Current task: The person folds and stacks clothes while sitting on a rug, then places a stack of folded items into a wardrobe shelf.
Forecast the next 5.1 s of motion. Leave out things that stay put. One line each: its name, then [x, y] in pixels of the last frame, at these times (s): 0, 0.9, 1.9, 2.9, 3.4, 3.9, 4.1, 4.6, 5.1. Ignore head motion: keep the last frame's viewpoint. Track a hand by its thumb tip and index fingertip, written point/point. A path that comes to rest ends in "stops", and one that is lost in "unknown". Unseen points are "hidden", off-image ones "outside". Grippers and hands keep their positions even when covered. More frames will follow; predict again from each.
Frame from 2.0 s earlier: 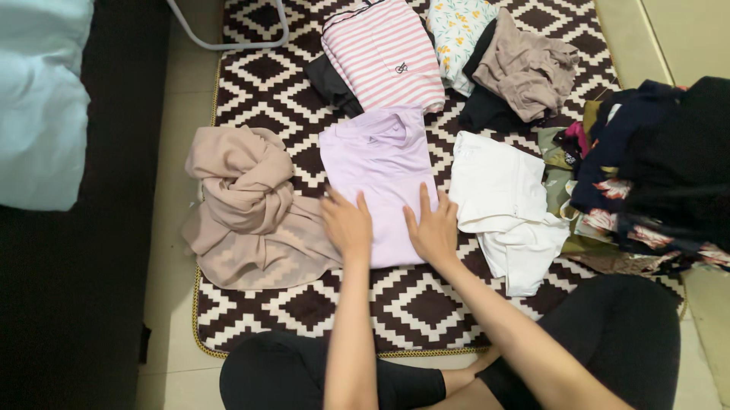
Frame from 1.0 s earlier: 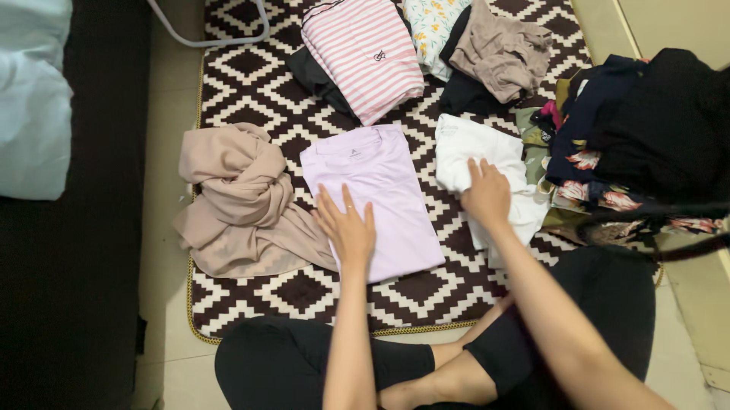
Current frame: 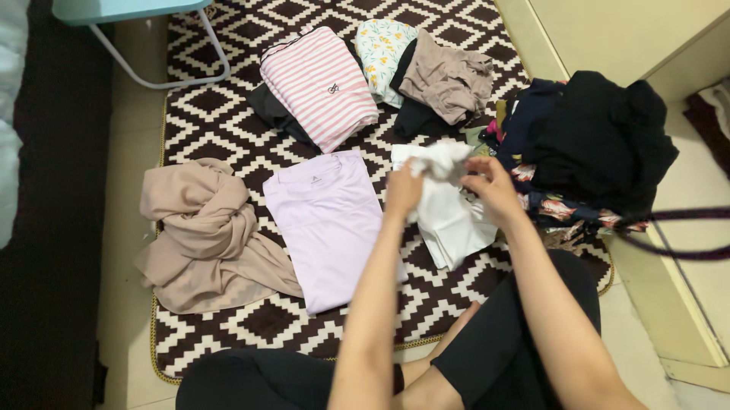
white long-sleeved zip top: [445, 199] [319, 229] [337, 229] [333, 244] [326, 242] [316, 240] [315, 241] [309, 244] [314, 238]
left hand: [423, 170]/[419, 159] [231, 260]/[223, 268] [213, 274]/[223, 264] [205, 268]/[196, 265] [232, 262]/[201, 251] [203, 260]/[195, 253] [271, 299]/[274, 283] [255, 272]/[255, 263] [233, 253]/[222, 256]
right hand: [465, 179]/[470, 161] [419, 175]/[405, 144] [462, 134]/[464, 129] [467, 166]/[469, 161] [384, 165]/[405, 151] [377, 184]/[375, 181] [361, 285]/[365, 273] [382, 266]/[367, 227] [448, 144]/[448, 139]

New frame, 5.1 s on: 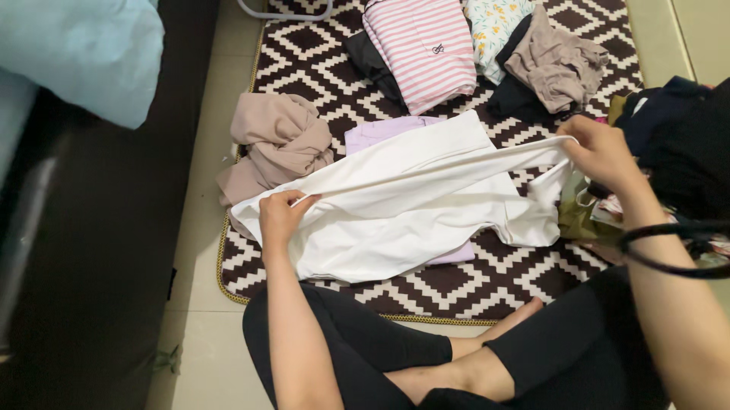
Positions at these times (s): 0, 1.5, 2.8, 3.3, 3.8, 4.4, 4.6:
white long-sleeved zip top: [399, 203] [392, 205] [402, 195] [393, 195] [392, 190] [399, 191] [398, 190]
left hand: [315, 195]/[303, 196] [387, 279]/[388, 274] [324, 204]/[320, 210] [290, 187]/[287, 196] [289, 219]/[273, 214] [289, 228]/[282, 225] [291, 221]/[287, 216]
right hand: [563, 141]/[562, 137] [515, 238]/[527, 243] [514, 199]/[512, 191] [496, 180]/[495, 181] [453, 252]/[461, 243] [546, 139]/[537, 147] [511, 151]/[541, 134]

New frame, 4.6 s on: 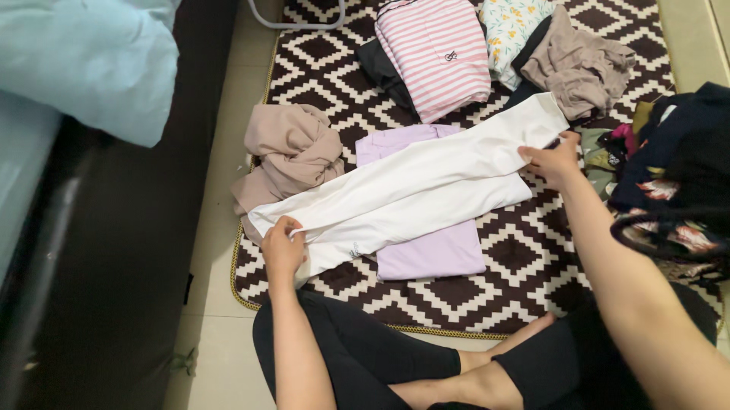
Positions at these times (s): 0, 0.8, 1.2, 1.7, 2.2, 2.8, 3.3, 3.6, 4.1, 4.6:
white long-sleeved zip top: [408, 194] [411, 187] [427, 184] [450, 163] [451, 184] [458, 179] [459, 187] [472, 185] [473, 143] [449, 159]
left hand: [301, 227]/[297, 222] [303, 264]/[292, 266] [315, 239]/[307, 229] [427, 195]/[405, 158] [414, 202]/[384, 171] [431, 176]/[415, 143] [465, 162]/[442, 148] [467, 155]/[462, 140] [440, 166]/[427, 148] [422, 154]/[411, 132]
right hand: [524, 150]/[557, 132] [365, 255]/[354, 206] [335, 263]/[329, 226] [462, 163]/[445, 158] [485, 204]/[500, 208] [477, 186]/[486, 189] [476, 201]/[480, 199] [505, 191]/[502, 177] [511, 163]/[516, 136] [504, 132]/[500, 109]

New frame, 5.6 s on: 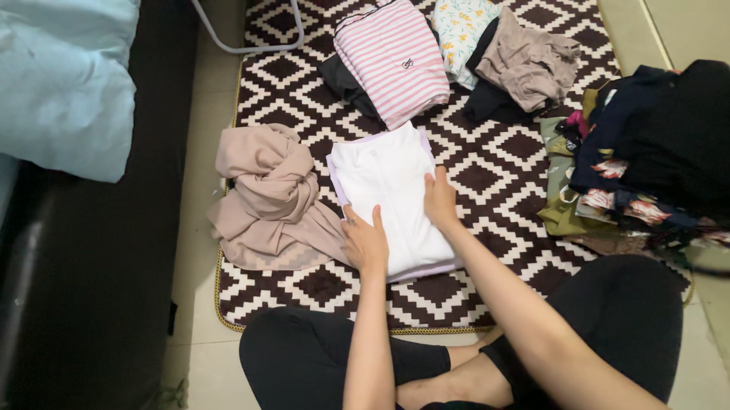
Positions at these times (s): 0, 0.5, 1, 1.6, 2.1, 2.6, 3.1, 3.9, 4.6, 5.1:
white long-sleeved zip top: [391, 199] [390, 197] [390, 197] [390, 197] [400, 207] outside stops
pink striped pajama shirt: [391, 61] [391, 61] [391, 61] [391, 61] [391, 61] [391, 61] [373, 21] [392, 197] [437, 282] [385, 303]
left hand: [376, 207]/[344, 206] [369, 233]/[360, 240] [367, 240]/[360, 256] [394, 220]/[356, 206] [384, 225]/[360, 233] [388, 233]/[354, 212] [418, 206]/[398, 179] [406, 194]/[394, 180] [359, 183]/[366, 194] [301, 189]/[300, 164]
right hand: [428, 174]/[433, 175] [410, 207]/[419, 189] [418, 206]/[428, 189] [410, 214]/[435, 189] [434, 243]/[433, 233] [458, 227]/[491, 219] [409, 88]/[407, 77] [418, 182]/[411, 173] [468, 162]/[462, 150] [434, 155]/[427, 144]

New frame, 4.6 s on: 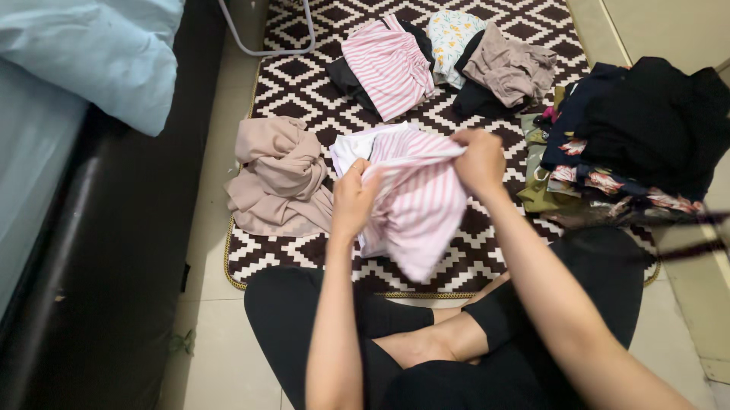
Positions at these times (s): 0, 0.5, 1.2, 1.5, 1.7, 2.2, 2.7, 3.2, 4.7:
pink striped pajama shirt: [416, 196] [378, 184] [366, 133] [392, 164] [392, 161] [386, 191] [395, 187] [313, 63] [354, 172]
left hand: [363, 162]/[369, 174] [317, 155]/[318, 134] [256, 158]/[254, 137] [261, 191]/[263, 172] [238, 209]/[234, 194] [284, 222]/[273, 207] [256, 196]/[286, 199] [224, 112]/[186, 82] [249, 213]/[247, 208]
right hand: [454, 154]/[449, 144] [424, 139]/[418, 131] [492, 66]/[484, 42] [514, 102]/[506, 84] [550, 109]/[546, 103] [420, 178]/[418, 169] [450, 144]/[446, 150] unknown

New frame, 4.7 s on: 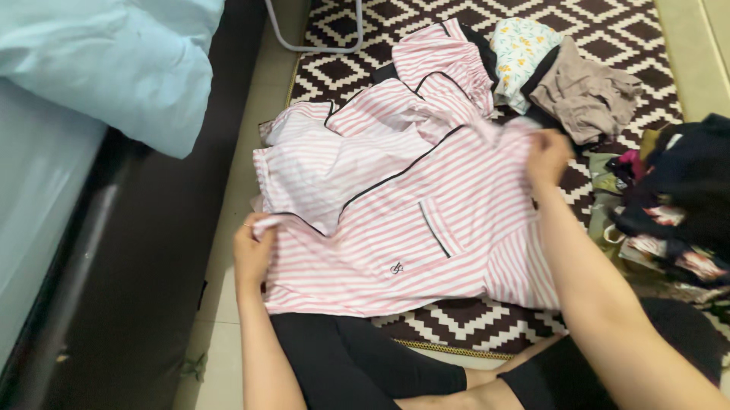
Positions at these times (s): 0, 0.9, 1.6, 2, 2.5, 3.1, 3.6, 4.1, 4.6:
pink striped pajama shirt: [399, 205] [403, 203] [391, 168] [395, 169] [398, 165] [401, 202] [410, 200] [404, 214] [408, 221]
left hand: [276, 229]/[274, 222] [270, 285]/[279, 277] [280, 236]/[272, 235] [283, 232]/[277, 234] [294, 226]/[292, 227] [303, 271]/[280, 269] [410, 207]/[398, 187] [488, 190]/[488, 184] [483, 239]/[474, 238]
right hand: [533, 140]/[534, 140] [567, 219]/[555, 211] [523, 172]/[532, 181] [535, 156]/[538, 161] [535, 160]/[543, 159] [574, 220]/[579, 209] [557, 201]/[562, 196] [552, 197]/[551, 195] [564, 244]/[545, 242]

